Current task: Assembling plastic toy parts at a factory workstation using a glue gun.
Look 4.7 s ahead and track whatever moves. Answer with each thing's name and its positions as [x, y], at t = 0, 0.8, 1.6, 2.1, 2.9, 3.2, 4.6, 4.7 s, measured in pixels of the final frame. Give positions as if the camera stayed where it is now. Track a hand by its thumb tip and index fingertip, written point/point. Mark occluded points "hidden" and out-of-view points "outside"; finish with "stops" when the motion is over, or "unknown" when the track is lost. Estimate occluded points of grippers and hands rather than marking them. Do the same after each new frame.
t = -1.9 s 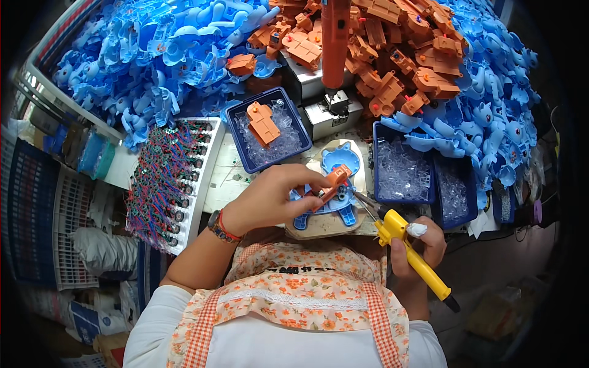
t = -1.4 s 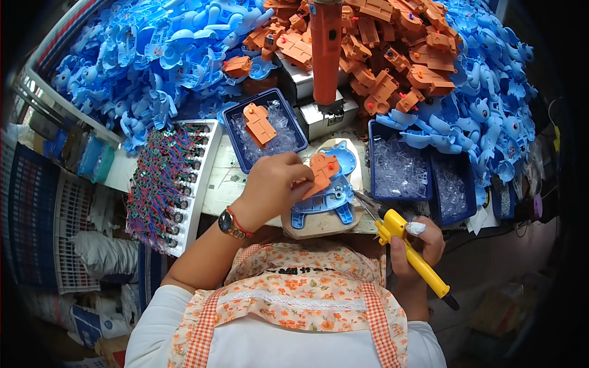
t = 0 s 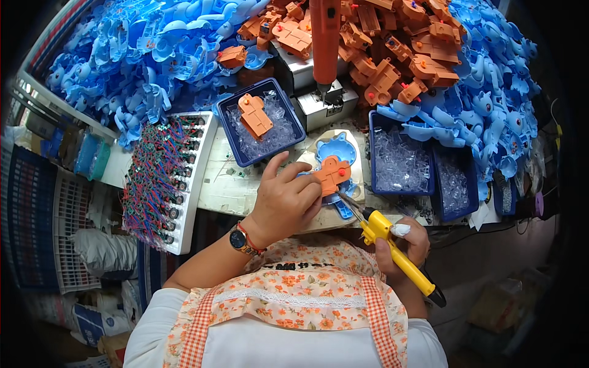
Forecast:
yellow soldering gun: [391, 244] [389, 246] [392, 246] [392, 246] [390, 245] [392, 245] [409, 237] [411, 237]
right hand: [376, 241]/[396, 228] [369, 243]/[395, 236] [375, 243]/[399, 231] [375, 241]/[398, 230] [373, 241]/[396, 229] [376, 243]/[397, 229] [399, 235]/[422, 220] [402, 234]/[421, 222]

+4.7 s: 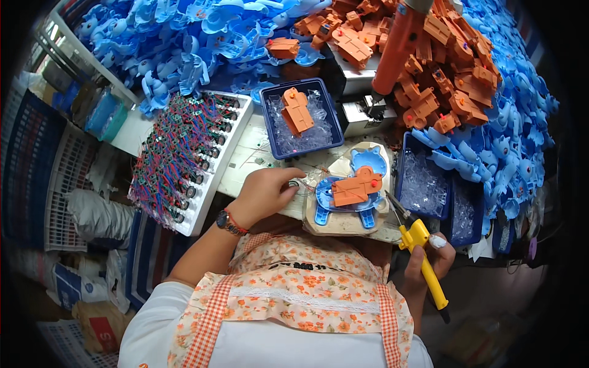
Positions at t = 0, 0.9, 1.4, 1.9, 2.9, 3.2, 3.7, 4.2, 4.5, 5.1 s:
yellow soldering gun: [421, 255] [418, 257] [421, 265] [480, 243] [517, 254] [515, 257] [507, 242] [514, 252] [515, 251] [505, 247]
wire harness with small round speaker: [297, 183] [313, 172] [312, 175] [314, 181] [295, 188] [306, 191] [291, 195] [285, 191] [285, 189] [294, 190]
left hand: [294, 187]/[300, 176] [308, 175]/[307, 157] [303, 182]/[307, 160] [317, 189]/[317, 170] [300, 192]/[307, 171] [313, 195]/[319, 177] [297, 196]/[300, 185] [300, 190]/[300, 185] [299, 188]/[300, 184] [303, 192]/[305, 179]
right hand: [414, 251]/[433, 242] [411, 250]/[431, 243] [415, 257]/[431, 249] [485, 236]/[493, 228] [519, 235]/[520, 242] [517, 243]/[518, 245] [504, 228]/[509, 234] [516, 243]/[517, 249] [516, 241]/[517, 248] [484, 244]/[486, 244]

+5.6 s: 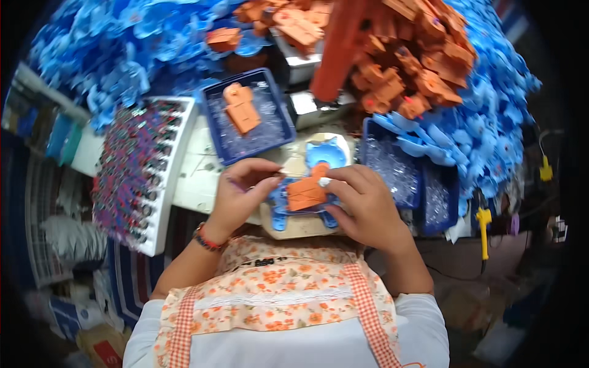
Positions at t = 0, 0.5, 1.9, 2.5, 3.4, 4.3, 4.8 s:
orange plastic gearbox: [309, 190] [292, 196] [303, 190] [303, 190] [303, 190] [303, 190] [304, 195]
wire harness with small round speaker: [260, 180] [243, 190] [240, 189] [231, 192] [232, 194] [250, 194] [266, 183]
left hand: [276, 181]/[277, 168] [254, 189]/[254, 177] [254, 196]/[257, 187] [249, 199]/[252, 192] [252, 199]/[252, 193] [255, 199]/[255, 193] [273, 192]/[283, 183]
right hand: [332, 209]/[328, 188] [308, 195]/[296, 181] [436, 207]/[437, 199] [490, 218]/[491, 216] [488, 220]/[489, 206] [510, 216]/[510, 209] [330, 212]/[321, 183]

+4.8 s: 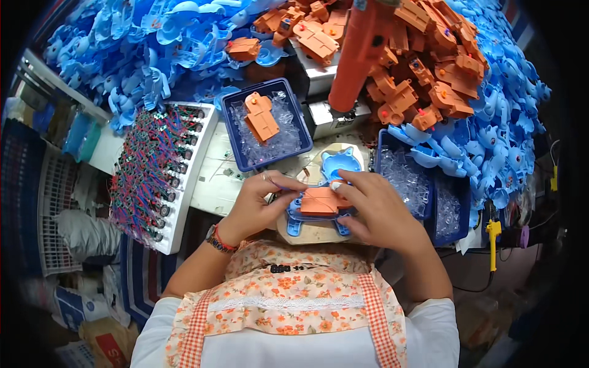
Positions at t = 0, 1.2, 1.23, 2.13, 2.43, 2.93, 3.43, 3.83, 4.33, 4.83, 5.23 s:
orange plastic gearbox: [323, 201] [304, 207] [307, 212] [309, 236] [303, 236] stops
wire harness with small round speaker: [287, 188] [276, 180] [276, 183] [276, 185] [285, 186] [280, 175] [281, 172] [299, 188] stops
left hand: [293, 197]/[303, 189] [252, 171]/[292, 182] [255, 170]/[292, 178] [282, 206]/[288, 155] [295, 206]/[305, 160] [300, 203]/[300, 154] [295, 198]/[290, 150] [292, 201]/[299, 181] [298, 201]/[305, 191] [297, 195]/[301, 188] [298, 201]/[304, 194]
right hand: [347, 219]/[340, 190] [333, 218]/[319, 226] [332, 226]/[320, 233] [331, 249]/[323, 231] [336, 220]/[332, 198] [284, 198]/[290, 186] [279, 194]/[284, 175] [316, 192]/[317, 169] [319, 192]/[321, 156] [316, 200]/[329, 171] [321, 187]/[321, 155]

